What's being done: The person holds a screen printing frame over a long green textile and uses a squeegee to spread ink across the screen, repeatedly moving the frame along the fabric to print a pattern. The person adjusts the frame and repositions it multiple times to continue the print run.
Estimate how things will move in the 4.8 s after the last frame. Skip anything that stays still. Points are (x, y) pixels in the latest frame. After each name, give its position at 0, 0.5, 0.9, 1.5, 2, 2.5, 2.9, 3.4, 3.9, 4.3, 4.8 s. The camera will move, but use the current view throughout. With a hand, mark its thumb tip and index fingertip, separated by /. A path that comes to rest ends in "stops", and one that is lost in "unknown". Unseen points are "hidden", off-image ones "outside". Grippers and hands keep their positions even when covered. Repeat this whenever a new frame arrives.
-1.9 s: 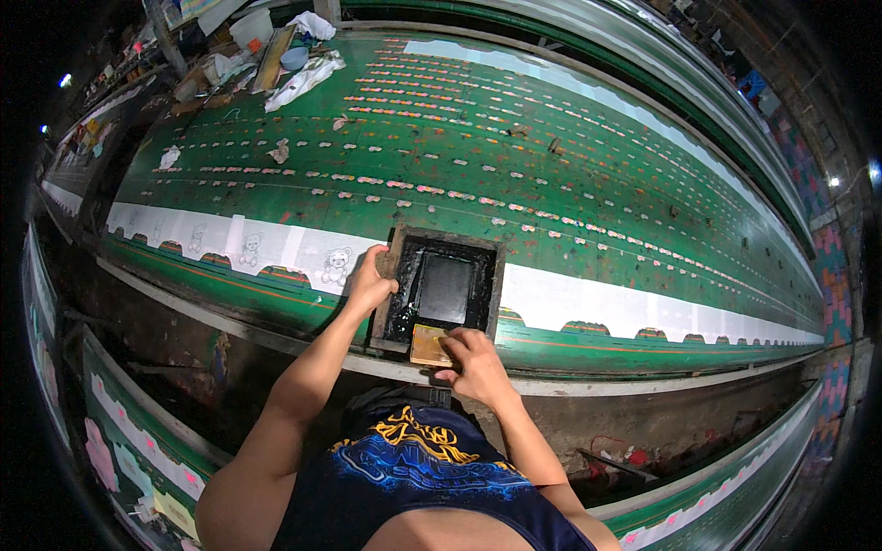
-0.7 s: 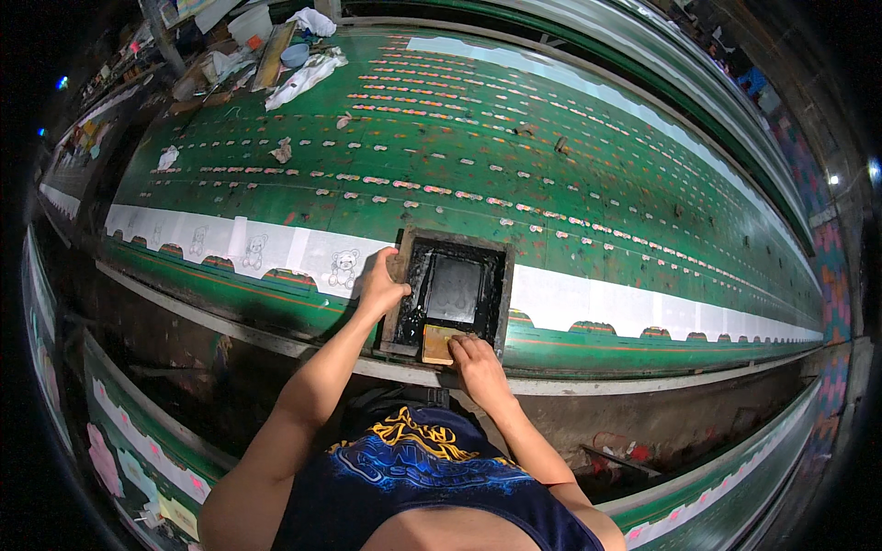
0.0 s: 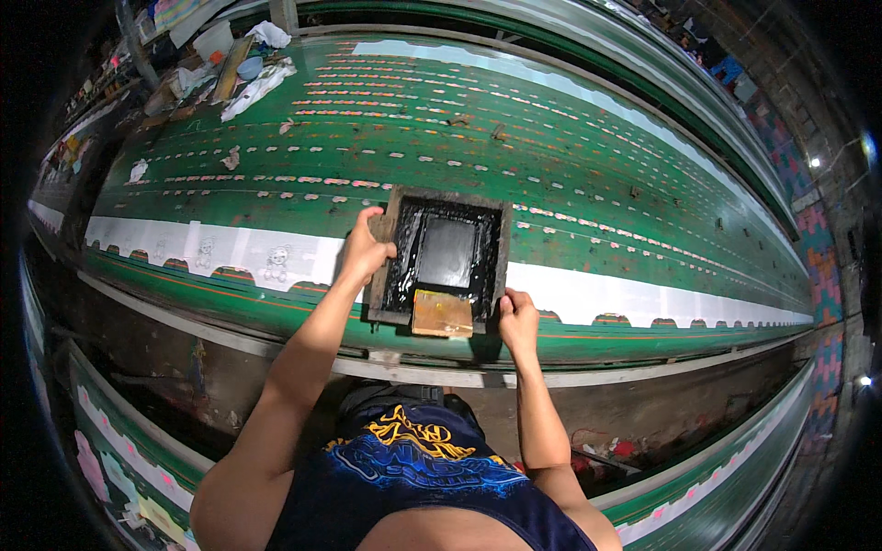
wooden screen printing frame: (442, 260) (483, 284) (479, 299) (477, 298) (478, 297) (478, 299) (477, 298) (480, 299) (561, 267) (569, 294) (561, 307)
wooden squeegee: (442, 314) (483, 334) (479, 351) (482, 338) (483, 330) (488, 302) (481, 316) (482, 349) (559, 316) (569, 339) (562, 352)
left hand: (392, 252)/(380, 212) (433, 274)/(419, 237) (431, 295)/(418, 260) (432, 295)/(421, 259) (433, 295)/(421, 259) (433, 294)/(422, 260) (434, 295)/(423, 261) (433, 292)/(420, 258) (516, 258)/(503, 219) (531, 287)/(520, 251) (523, 301)/(512, 269)
right hand: (504, 299)/(506, 289) (539, 319)/(538, 309) (532, 336)/(532, 327) (495, 355)/(491, 334) (501, 346)/(495, 327) (505, 310)/(501, 301) (500, 330)/(495, 315) (529, 329)/(539, 319) (608, 302)/(606, 291) (610, 321)/(607, 312) (603, 336)/(601, 325)

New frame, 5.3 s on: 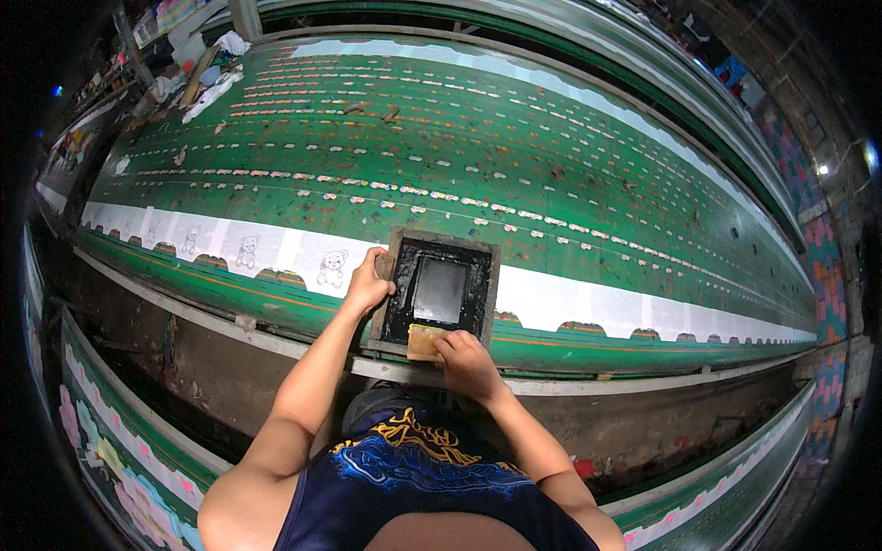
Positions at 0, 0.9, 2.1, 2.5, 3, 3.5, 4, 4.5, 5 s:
wooden screen printing frame: (437, 295) (437, 295) (544, 272) (531, 310) (532, 313) (530, 312) (531, 313) (530, 313) (569, 302)
wooden squeegee: (431, 344) (436, 326) (541, 324) (529, 356) (529, 358) (538, 344) (542, 288) (538, 360) (567, 344)
left hand: (391, 288)/(385, 252) (393, 289)/(385, 253) (497, 261)/(485, 221) (489, 303)/(477, 266) (488, 304)/(477, 268) (488, 305)/(478, 270) (491, 305)/(481, 271) (490, 306)/(480, 272) (531, 290)/(519, 253)
right hand: (445, 358)/(439, 340) (453, 338)/(446, 323) (591, 314)/(590, 303) (575, 345)/(574, 334) (571, 347)/(573, 336) (550, 354)/(548, 341) (553, 297)/(551, 289) (554, 369)/(556, 351) (608, 333)/(606, 325)

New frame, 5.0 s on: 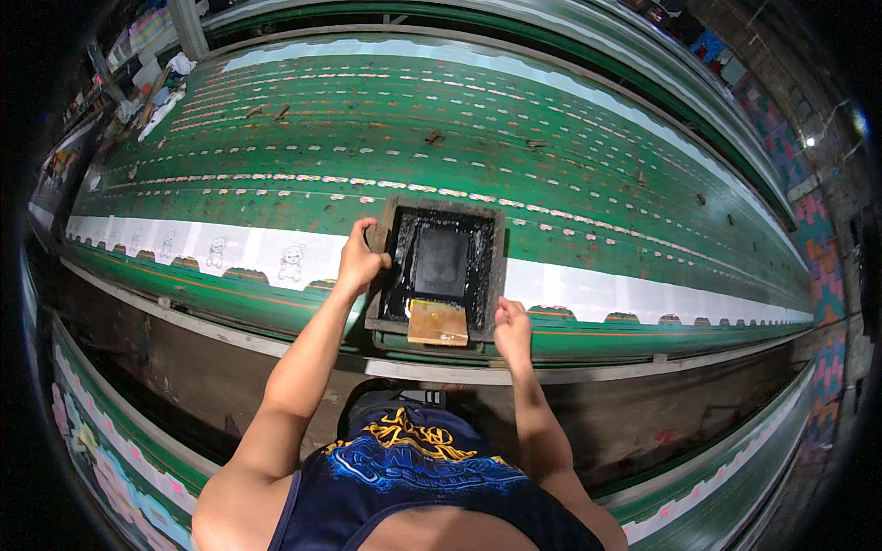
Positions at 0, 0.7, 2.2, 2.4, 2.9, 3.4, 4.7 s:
wooden screen printing frame: (438, 274) (500, 295) (500, 302) (500, 302) (501, 298) (580, 265) (574, 305)
wooden squeegee: (438, 322) (500, 340) (505, 279) (502, 341) (498, 348) (578, 312) (589, 344)
left hand: (387, 262)/(372, 223) (454, 285)/(439, 248) (455, 298)/(444, 264) (455, 298)/(444, 264) (454, 292)/(440, 257) (540, 259)/(526, 222) (542, 304)/(531, 274)
right hand: (499, 311)/(499, 301) (549, 326)/(548, 315) (516, 285)/(514, 278) (516, 351)/(509, 334) (545, 326)/(550, 320) (623, 294)/(622, 287) (594, 358)/(594, 340)

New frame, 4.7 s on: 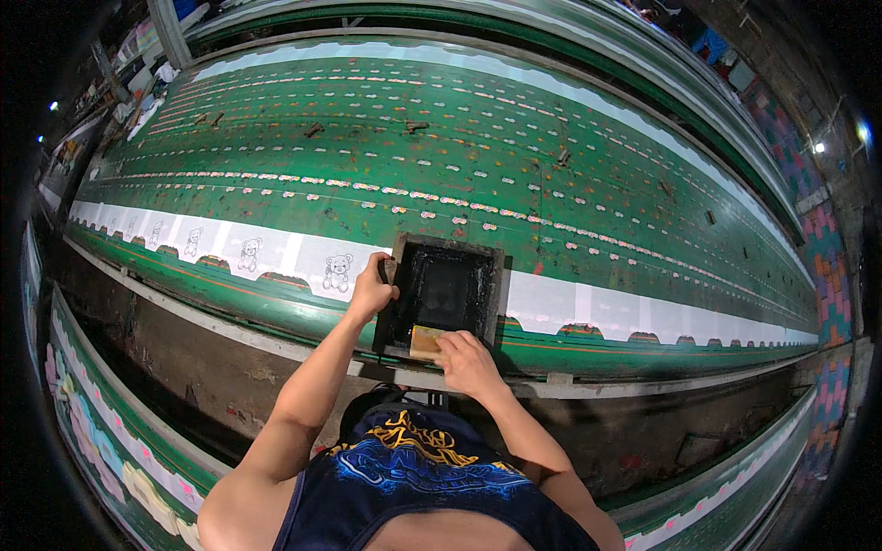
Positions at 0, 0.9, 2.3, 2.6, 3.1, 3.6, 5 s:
wooden screen printing frame: (440, 299) (444, 300) (546, 280) (536, 312) (531, 314) (531, 313) (540, 311)
wooden squeegee: (434, 344) (440, 338) (544, 332) (532, 363) (530, 364) (538, 359) (538, 359)
left hand: (395, 294)/(387, 261) (396, 296)/(387, 261) (502, 270)/(489, 231) (496, 304)/(485, 268) (491, 308)/(479, 274) (492, 307)/(479, 273) (501, 303)/(490, 269)
right hand: (441, 362)/(441, 340) (455, 350)/(449, 332) (593, 309)/(592, 304) (577, 341)/(578, 334) (574, 341)/(574, 336) (546, 371)/(547, 355) (582, 338)/(583, 334)

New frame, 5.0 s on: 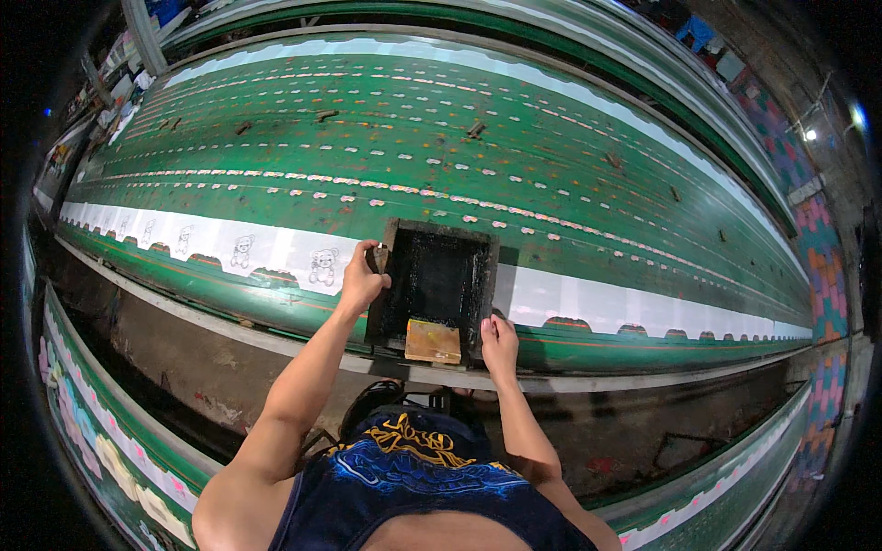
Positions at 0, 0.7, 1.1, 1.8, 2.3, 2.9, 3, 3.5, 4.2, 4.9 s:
wooden screen printing frame: (434, 289) (533, 272) (521, 306) (518, 309) (519, 308) (519, 311) (518, 310) (557, 291) (598, 311) (593, 318)
wooden squeegee: (433, 342) (536, 324) (522, 356) (522, 355) (531, 287) (521, 355) (523, 354) (560, 337) (601, 353) (602, 359)
left hand: (390, 279)/(379, 245) (485, 263)/(475, 226) (480, 301)/(468, 265) (479, 301)/(467, 269) (478, 302)/(467, 269) (479, 303)/(467, 270) (480, 303)/(467, 269) (517, 280)/(504, 245) (567, 308)/(556, 276) (563, 315)/(552, 284)
right hand: (486, 321)/(492, 317) (581, 302)/(581, 299) (563, 333)/(564, 330) (527, 372)/(530, 349) (537, 296)/(538, 287) (527, 371)/(528, 350) (530, 369)/(535, 347) (601, 316)/(598, 315) (630, 330)/(626, 328) (621, 352)/(624, 339)

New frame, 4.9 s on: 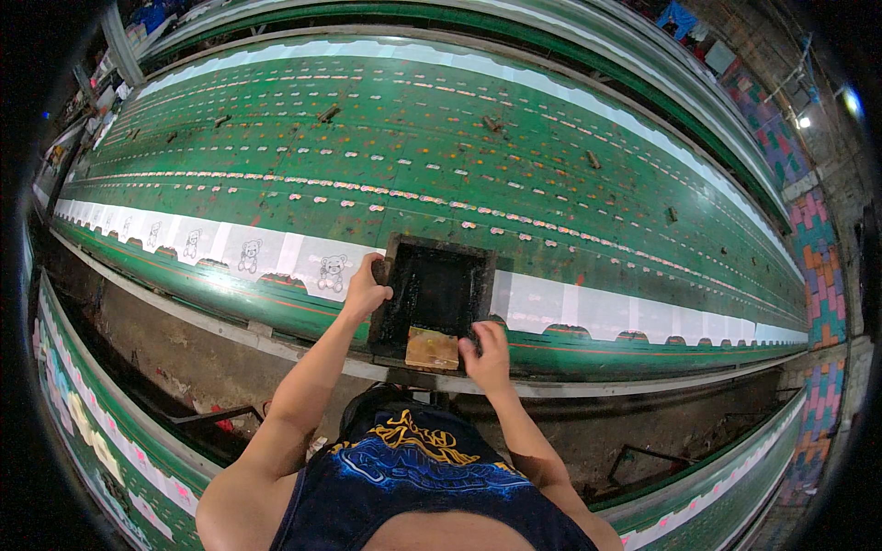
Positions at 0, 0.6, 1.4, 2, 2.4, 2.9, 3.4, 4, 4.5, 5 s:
wooden screen printing frame: (434, 300) (434, 300) (435, 303) (502, 276) (533, 279) (519, 317) (518, 314) (521, 314) (519, 317) (544, 306)
wooden squeegee: (433, 349) (434, 314) (433, 350) (498, 329) (528, 331) (514, 362) (519, 354) (528, 281) (519, 360) (538, 350)
left hand: (389, 293)/(380, 260) (392, 293)/(382, 258) (395, 293)/(383, 260) (453, 267)/(441, 230) (489, 270)/(475, 234) (478, 308)/(468, 273) (479, 310)/(467, 276) (481, 309)/(469, 275) (479, 307)/(468, 274) (502, 294)/(491, 258)
right hand: (459, 344)/(472, 328) (446, 321)/(445, 311) (449, 356)/(462, 336) (549, 313)/(551, 311) (575, 315)/(575, 310) (555, 348)/(560, 340) (527, 371)/(526, 352) (536, 294)/(536, 286) (527, 374)/(531, 355) (587, 330)/(587, 326)

